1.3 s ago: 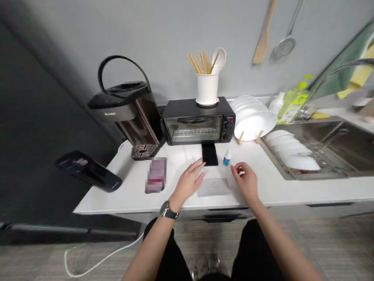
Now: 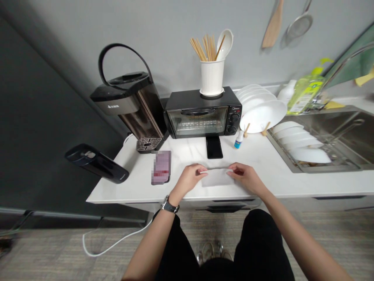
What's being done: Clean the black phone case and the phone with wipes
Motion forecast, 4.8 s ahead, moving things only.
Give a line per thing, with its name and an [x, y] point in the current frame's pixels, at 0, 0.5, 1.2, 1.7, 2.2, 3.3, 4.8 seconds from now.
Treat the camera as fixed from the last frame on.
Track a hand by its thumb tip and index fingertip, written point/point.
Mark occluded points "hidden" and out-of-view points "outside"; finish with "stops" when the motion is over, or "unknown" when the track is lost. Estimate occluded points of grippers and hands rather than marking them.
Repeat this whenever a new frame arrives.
grey cleaning wipe: [217, 176] [219, 168] [216, 176] [216, 176] stops
small blue and white spray bottle: [238, 140] [238, 140] [238, 140] [238, 140] [238, 140] [236, 255] [231, 171]
left hand: [208, 175]/[208, 171] [208, 165]/[212, 163] [210, 189]/[214, 170] [209, 187]/[214, 169] [212, 193]/[214, 168] [239, 266]/[222, 251] [202, 141]/[204, 149]
right hand: [227, 172]/[229, 172] [233, 163]/[227, 160] [223, 182]/[218, 168] [224, 186]/[220, 169] [225, 178]/[224, 167] [229, 268]/[235, 252] [228, 171]/[220, 163]

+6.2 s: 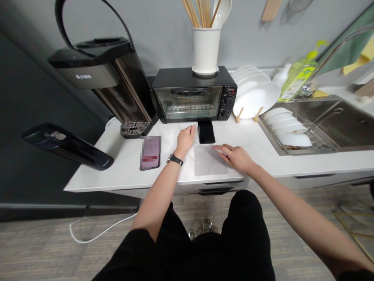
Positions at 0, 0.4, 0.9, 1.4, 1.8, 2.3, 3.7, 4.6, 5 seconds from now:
left hand: [194, 126]/[196, 133] [195, 126]/[196, 134] [197, 127]/[196, 131] [197, 128]/[197, 131] [197, 128]/[197, 132] [198, 127]/[197, 132] [219, 146]/[214, 143] [207, 154]/[208, 146] [202, 166]/[205, 152]
right hand: [220, 153]/[213, 149] [225, 151]/[219, 144] [223, 153]/[215, 147] [225, 151]/[215, 144] [223, 150]/[215, 144] [226, 152]/[215, 146] [223, 152]/[217, 141] unknown

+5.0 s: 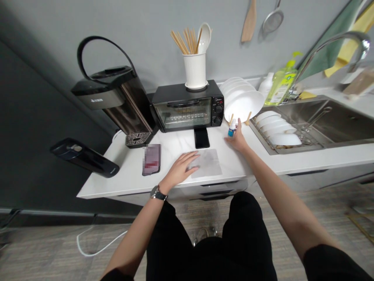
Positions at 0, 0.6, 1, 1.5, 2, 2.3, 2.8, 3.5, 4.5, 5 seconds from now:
black smartphone: [202, 137] [202, 137] [202, 137] [202, 137] [204, 142] [206, 144] [208, 143] [215, 145] [206, 136] [208, 137]
left hand: [198, 169]/[200, 156] [200, 176]/[202, 158] [200, 181]/[202, 162] [207, 150]/[207, 144] [199, 151]/[201, 136] [203, 153]/[203, 135] [206, 152]/[205, 133] [213, 154]/[214, 134] [204, 147]/[199, 126] [207, 149]/[203, 130]

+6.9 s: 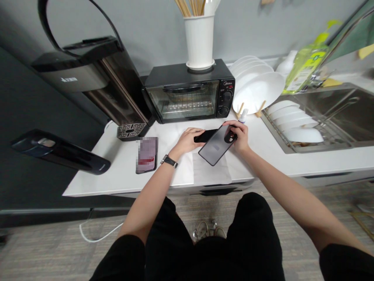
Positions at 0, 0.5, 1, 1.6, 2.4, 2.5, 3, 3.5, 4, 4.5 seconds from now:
grey cleaning wipe: [212, 171] [212, 171] [212, 171] [212, 171] [226, 171] [230, 171] [236, 156] [242, 136] [221, 152] [218, 152]
black translucent phone case: [217, 144] [216, 145] [215, 142] [205, 143] [209, 155] [210, 157] [208, 159] [210, 157] [203, 159] [198, 159]
left hand: [204, 143]/[207, 131] [205, 139]/[206, 129] [209, 154]/[206, 132] [198, 153]/[198, 138] [201, 165]/[201, 148] [202, 167]/[202, 149] [202, 169]/[200, 147] [202, 169]/[200, 146] stops
right hand: [230, 129]/[223, 126] [229, 130]/[222, 127] [231, 135]/[226, 130] [223, 143]/[220, 136] [227, 187]/[215, 177] [233, 183]/[223, 176] [238, 150]/[235, 149] [237, 147]/[231, 143] [222, 162]/[214, 153] [202, 164]/[209, 151]

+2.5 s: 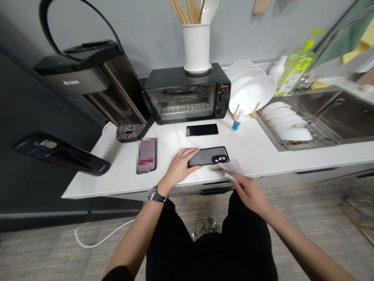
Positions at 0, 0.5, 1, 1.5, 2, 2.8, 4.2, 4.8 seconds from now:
grey cleaning wipe: [228, 169] [233, 154] [238, 136] [219, 151] [215, 151] [200, 155] [211, 152] [198, 154]
black translucent phone case: [209, 156] [206, 157] [209, 155] [201, 158] [197, 158] [214, 156] [200, 158] [213, 156]
left hand: [201, 166]/[200, 148] [201, 168]/[199, 147] [201, 168]/[198, 145] [201, 168]/[197, 144] [200, 169]/[197, 143] [193, 166]/[195, 144] [201, 168]/[197, 144] [192, 166]/[196, 146]
right hand: [230, 179]/[221, 173] [235, 149]/[232, 147] [234, 145]/[228, 142] [220, 161]/[212, 152] [201, 162]/[207, 150] [176, 175]/[189, 162] [198, 167]/[214, 149] [174, 178]/[190, 157]

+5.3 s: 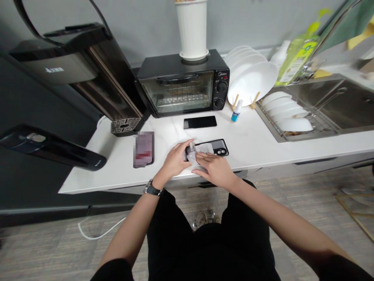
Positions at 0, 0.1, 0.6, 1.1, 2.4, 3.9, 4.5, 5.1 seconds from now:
grey cleaning wipe: [200, 151] [203, 153] [216, 152] [210, 143] [216, 150] [199, 152] [218, 153] [213, 144]
black translucent phone case: [213, 149] [213, 149] [202, 151] [197, 151] [202, 150] [213, 148] [203, 152] [198, 152]
left hand: [192, 160]/[194, 140] [194, 160]/[194, 140] [199, 162]/[196, 141] stops
right hand: [192, 172]/[193, 160] [197, 172]/[196, 158] [215, 168]/[217, 148] [191, 158]/[210, 141] [212, 163]/[214, 149] [194, 167]/[190, 160] [211, 167]/[216, 147] [192, 159]/[208, 142]

